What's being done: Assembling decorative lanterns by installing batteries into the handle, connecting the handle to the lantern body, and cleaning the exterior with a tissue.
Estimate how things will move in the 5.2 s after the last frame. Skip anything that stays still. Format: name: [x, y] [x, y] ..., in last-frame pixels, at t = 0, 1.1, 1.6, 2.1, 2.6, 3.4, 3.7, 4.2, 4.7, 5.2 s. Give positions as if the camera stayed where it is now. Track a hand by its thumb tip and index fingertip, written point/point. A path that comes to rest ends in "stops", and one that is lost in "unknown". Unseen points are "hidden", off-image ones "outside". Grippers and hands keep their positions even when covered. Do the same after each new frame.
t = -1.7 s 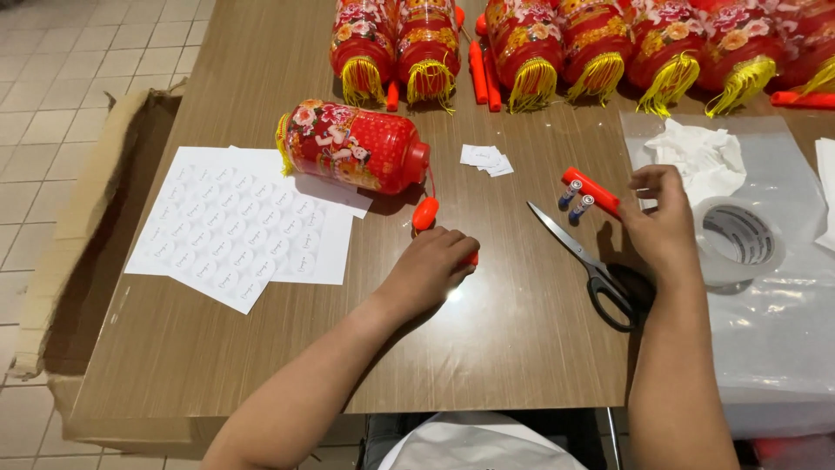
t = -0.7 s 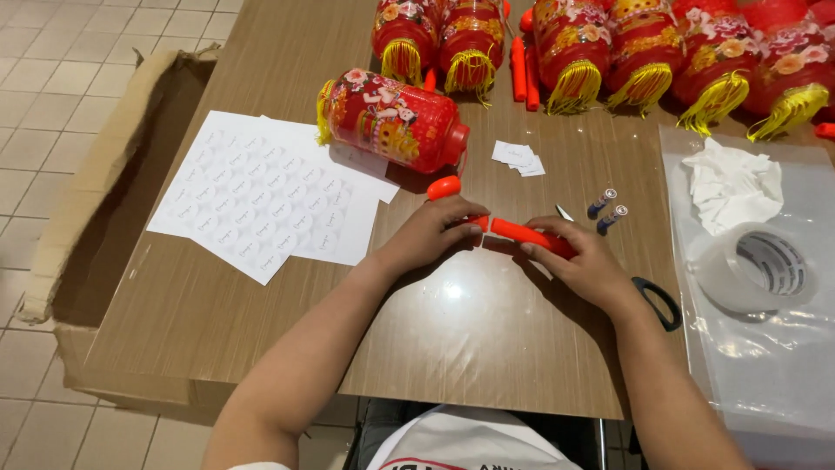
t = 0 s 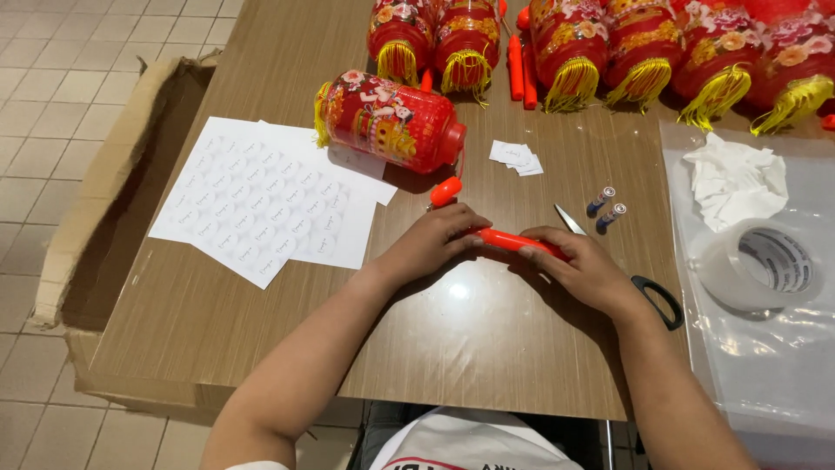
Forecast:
red floral lantern with yellow tassel: [390, 121] [390, 121] [390, 121] [390, 121] [390, 121] [390, 121] [386, 131] [478, 246] [479, 236] [457, 237]
orange-red plastic handle tube: [522, 244] [505, 249] [517, 247] [533, 246] [532, 245] [531, 253] [553, 294] [719, 261] [620, 204] [555, 264]
left hand: [485, 240]/[490, 225] [492, 246]/[500, 225] [493, 243]/[499, 224] [490, 239]/[494, 219] [489, 236]/[492, 215] [487, 238]/[490, 220] [464, 213]/[466, 186] [473, 309]/[492, 211] [483, 238]/[461, 177] [459, 177]/[430, 172]
right hand: [524, 253]/[515, 240] [532, 248]/[525, 248] [536, 242]/[531, 255] [535, 250]/[533, 233] [540, 246]/[539, 239] [535, 250]/[524, 247] [566, 295]/[538, 288] [666, 262]/[591, 233] [603, 218]/[579, 213] [519, 263]/[536, 253]

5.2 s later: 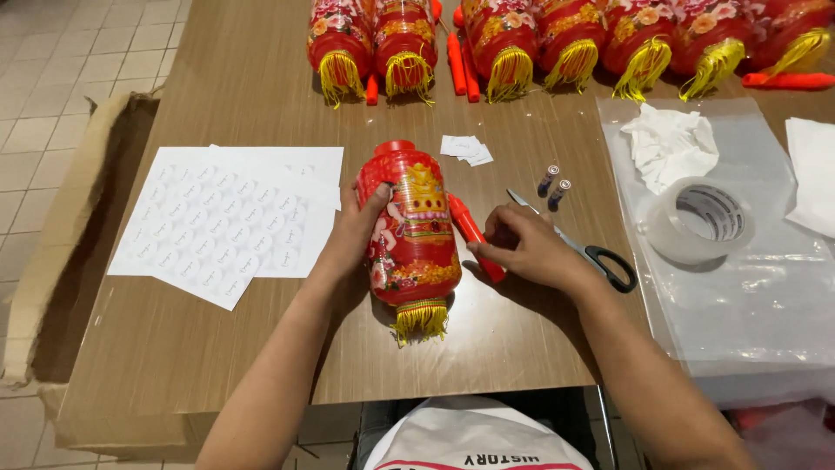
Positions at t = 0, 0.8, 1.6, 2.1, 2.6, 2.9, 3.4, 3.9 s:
red floral lantern with yellow tassel: [408, 231] [385, 229] [408, 246] [407, 251] [413, 247] [409, 251] [419, 220] [412, 219]
orange-red plastic handle tube: [476, 239] [455, 250] stops
crumpled white tissue: [671, 145] [663, 140] [394, 177] [396, 183] [382, 240] [394, 196] [381, 234] [371, 242]
left hand: [397, 173]/[377, 173] [353, 181]/[344, 176] [399, 201]/[403, 180] [406, 210]/[415, 196] [404, 213]/[420, 211] [391, 208]/[389, 179] [379, 238]/[383, 189] [380, 234]/[389, 185]
right hand: [477, 250]/[493, 238] [681, 145]/[680, 135] [424, 212]/[403, 175] [419, 221]/[398, 184] [403, 266]/[381, 223] [421, 220]/[404, 186] [390, 268]/[376, 222] [394, 276]/[382, 225]

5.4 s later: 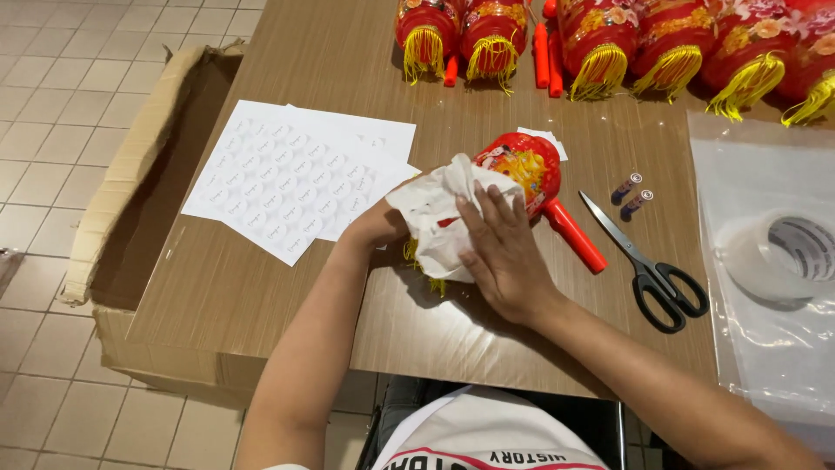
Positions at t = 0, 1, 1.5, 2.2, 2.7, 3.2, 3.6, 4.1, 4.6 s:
red floral lantern with yellow tassel: [489, 202] [481, 209] [479, 213] [482, 196] [477, 198] [477, 192] [467, 199] [470, 203] [472, 189]
crumpled white tissue: [446, 215] [511, 164] [505, 169] [459, 191] [464, 196] [470, 190] [487, 157] stops
left hand: [446, 200]/[466, 182] [473, 178]/[475, 168] [474, 189]/[479, 177] [448, 217]/[445, 171] [445, 182]/[454, 175] [468, 210]/[456, 184] [457, 204]/[449, 170] [455, 193]/[458, 170] [458, 186]/[452, 161]
right hand: [462, 249]/[462, 196] [501, 215]/[511, 159] [504, 208]/[505, 159] [465, 233]/[460, 183] [468, 221]/[471, 169] [473, 217]/[476, 167] [481, 192]/[488, 142] [496, 182]/[497, 140] [485, 191]/[495, 142]

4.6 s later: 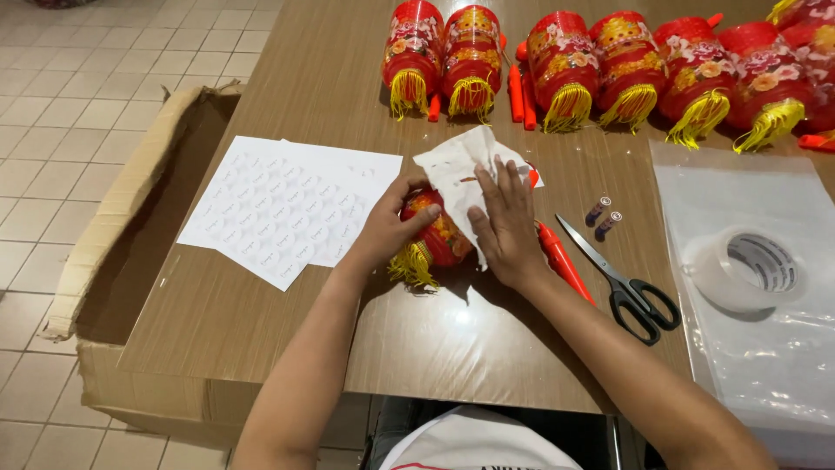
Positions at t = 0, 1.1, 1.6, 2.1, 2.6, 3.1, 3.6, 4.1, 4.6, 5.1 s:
red floral lantern with yellow tassel: [457, 213] [471, 214] [463, 223] [473, 229] [478, 238] [486, 241] [477, 232] [465, 225] [465, 221] [484, 240]
crumpled white tissue: [472, 183] [455, 221] [474, 162] [456, 167] [454, 184] [472, 160] [528, 212] [546, 204] [420, 181] [475, 191]
left hand: [444, 210]/[437, 188] [441, 202]/[450, 191] [459, 212]/[460, 186] [469, 223]/[459, 189] [482, 247]/[471, 205] [487, 251]/[475, 207] [481, 236]/[470, 206] [433, 205]/[426, 166] [406, 192]/[405, 164] [466, 219]/[476, 185]
right hand: [469, 215]/[476, 170] [443, 253]/[443, 207] [480, 182]/[468, 167] [463, 165]/[470, 162] [451, 191]/[475, 188] [474, 157]/[484, 175] [520, 244]/[524, 205] [559, 221]/[553, 200] [483, 210]/[514, 185] [492, 223]/[523, 210]

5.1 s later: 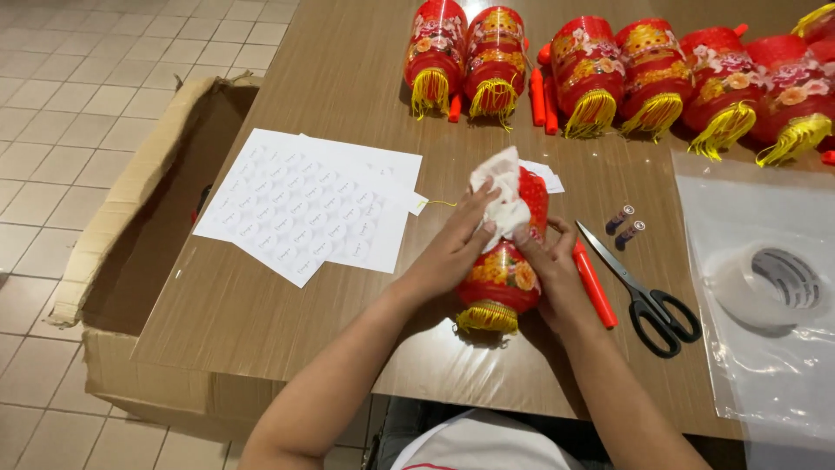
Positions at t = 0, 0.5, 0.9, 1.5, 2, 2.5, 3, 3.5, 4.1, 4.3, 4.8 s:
red floral lantern with yellow tassel: [505, 244] [504, 251] [502, 252] [530, 241] [512, 250] [530, 235] [538, 232] [524, 226] [517, 228] [512, 236] [541, 240]
crumpled white tissue: [500, 195] [460, 193] [447, 180] [523, 222] [517, 212] [511, 199] [545, 227] [492, 202] [471, 187] [497, 204] [484, 230]
left hand: [490, 223]/[500, 189] [460, 200]/[469, 193] [463, 183]/[440, 187] [511, 273]/[527, 217] [506, 255]/[522, 228] [500, 236]/[512, 200] [532, 280]/[540, 233] [511, 226]/[492, 199] [486, 224]/[478, 192] [505, 231]/[482, 176] [487, 238]/[482, 257]
right hand: [517, 229]/[546, 216] [532, 246]/[539, 225] [533, 237]/[522, 222] [569, 223]/[529, 221] [549, 227]/[505, 227] [572, 207]/[522, 206] [589, 207]/[531, 200] [576, 214]/[518, 212] [566, 225]/[527, 226] [564, 228]/[533, 216] [598, 211]/[542, 199]

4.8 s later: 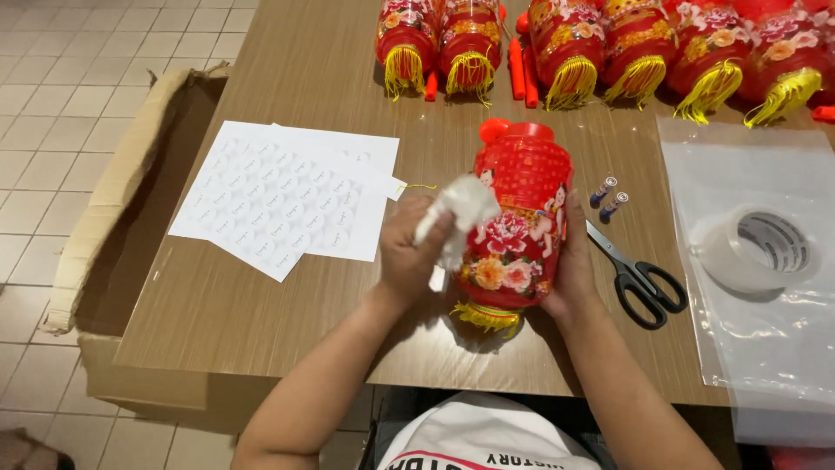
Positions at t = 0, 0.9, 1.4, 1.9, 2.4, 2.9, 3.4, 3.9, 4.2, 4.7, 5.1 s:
red floral lantern with yellow tassel: [517, 222] [521, 238] [495, 258] [482, 277] [487, 260] [529, 223] [521, 236] [527, 221] [507, 227] [493, 223] [511, 218]
crumpled white tissue: [457, 215] [496, 223] [485, 197] [515, 219] [532, 187] [479, 145] [473, 141] [524, 240] [529, 251] [523, 241] [554, 305]
left hand: [458, 223]/[457, 242] [483, 244]/[497, 190] [479, 215]/[498, 169] [516, 202]/[496, 204] [519, 181]/[503, 183] [481, 172]/[496, 179] [469, 165]/[495, 191] [512, 261]/[530, 207] [533, 288]/[571, 253] [547, 304]/[570, 266] [532, 329]/[561, 292]
right hand: [569, 188]/[516, 178] [556, 198]/[506, 188] [521, 218]/[488, 210] [492, 257]/[480, 215] [516, 236]/[511, 192] [596, 181]/[539, 175] [587, 196]/[525, 189] [569, 225]/[527, 216] [575, 233]/[535, 223] [574, 244]/[534, 231] [568, 247]/[530, 234]

